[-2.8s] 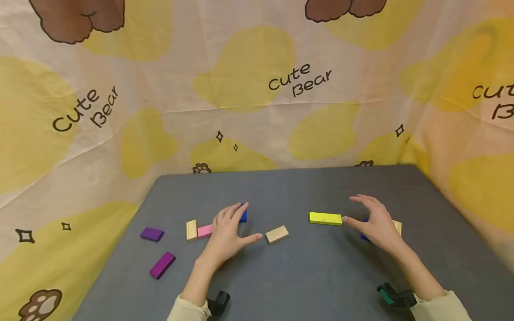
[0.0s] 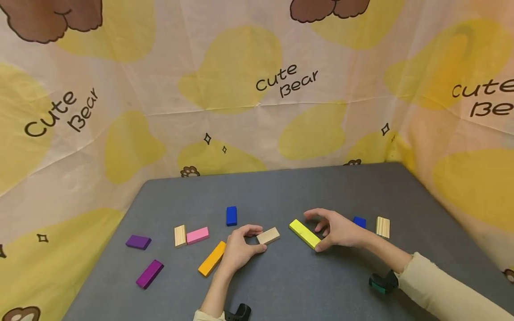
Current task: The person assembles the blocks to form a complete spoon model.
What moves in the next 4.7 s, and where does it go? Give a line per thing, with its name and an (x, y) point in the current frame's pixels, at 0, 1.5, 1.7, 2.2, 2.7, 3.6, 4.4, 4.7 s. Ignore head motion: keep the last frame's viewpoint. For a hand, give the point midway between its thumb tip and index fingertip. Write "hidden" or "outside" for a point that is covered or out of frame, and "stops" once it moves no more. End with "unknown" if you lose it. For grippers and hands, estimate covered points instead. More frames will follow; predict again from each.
long yellow block: (305, 235) (292, 239) stops
plain wooden block: (268, 236) (268, 236) (268, 236) (268, 236) (268, 236) (266, 231) (282, 210) (283, 212)
left hand: (262, 239) (262, 239) (262, 239) (261, 239) (261, 239) (258, 232) (275, 211) (276, 213)
right hand: (306, 232) (289, 234) (294, 233) (288, 239) stops

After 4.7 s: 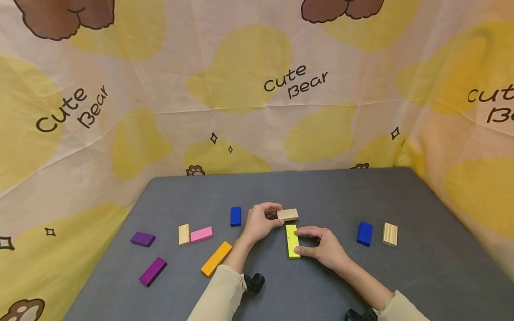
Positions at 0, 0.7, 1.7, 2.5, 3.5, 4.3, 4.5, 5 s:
left hand: (280, 215) (282, 221) (281, 221) (279, 220) (287, 232) stops
right hand: (291, 242) (289, 241) (290, 242) (290, 241) (291, 240) (290, 241) (290, 241) (308, 236)

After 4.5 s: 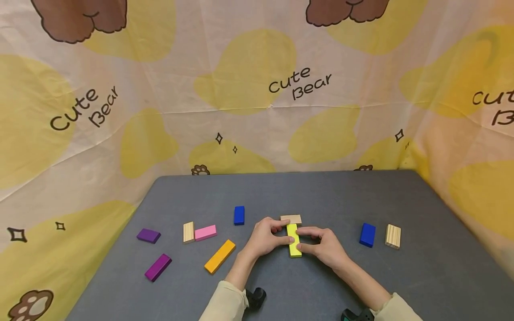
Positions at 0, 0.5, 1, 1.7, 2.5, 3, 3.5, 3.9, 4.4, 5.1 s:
blue block: (367, 235) (367, 235) (367, 235) (367, 235) (361, 238) (330, 263) (313, 273) (302, 273) (299, 270) (298, 269)
right hand: (293, 241) (311, 236) (359, 239) (365, 239) (358, 243) (327, 268) (309, 280) (299, 281) (295, 278) (294, 276)

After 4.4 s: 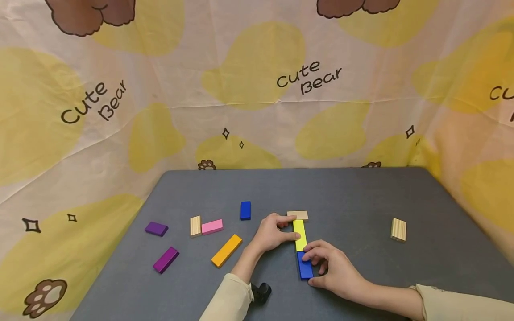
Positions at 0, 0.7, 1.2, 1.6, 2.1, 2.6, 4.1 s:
right hand: (302, 274) (300, 271) (300, 270) (320, 262) (384, 239) (398, 229) (397, 232)

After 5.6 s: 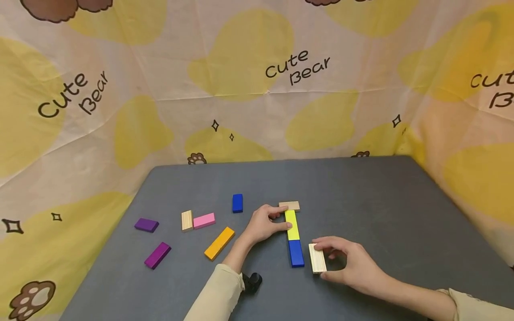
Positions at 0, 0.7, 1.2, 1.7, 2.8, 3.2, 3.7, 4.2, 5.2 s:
striped wooden block: (317, 259) (307, 284) (301, 280) stops
left hand: (287, 217) (287, 217) (287, 217) (287, 216) (288, 217) (287, 217) (287, 217) (285, 214) (217, 238)
right hand: (313, 263) (305, 288) (299, 286) (299, 284) (305, 272) (295, 267) stops

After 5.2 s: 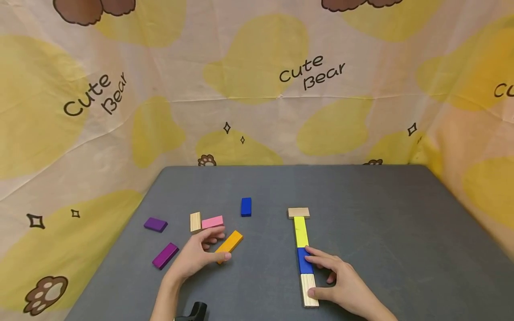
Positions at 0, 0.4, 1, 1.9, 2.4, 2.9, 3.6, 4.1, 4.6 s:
long orange block: (228, 246) (228, 246) (226, 245) (225, 242) (242, 229) (275, 206) (291, 198) (288, 198) (295, 204)
left hand: (224, 241) (226, 247) (224, 247) (221, 244) (238, 231) (270, 207) (287, 198) (284, 198) (285, 202)

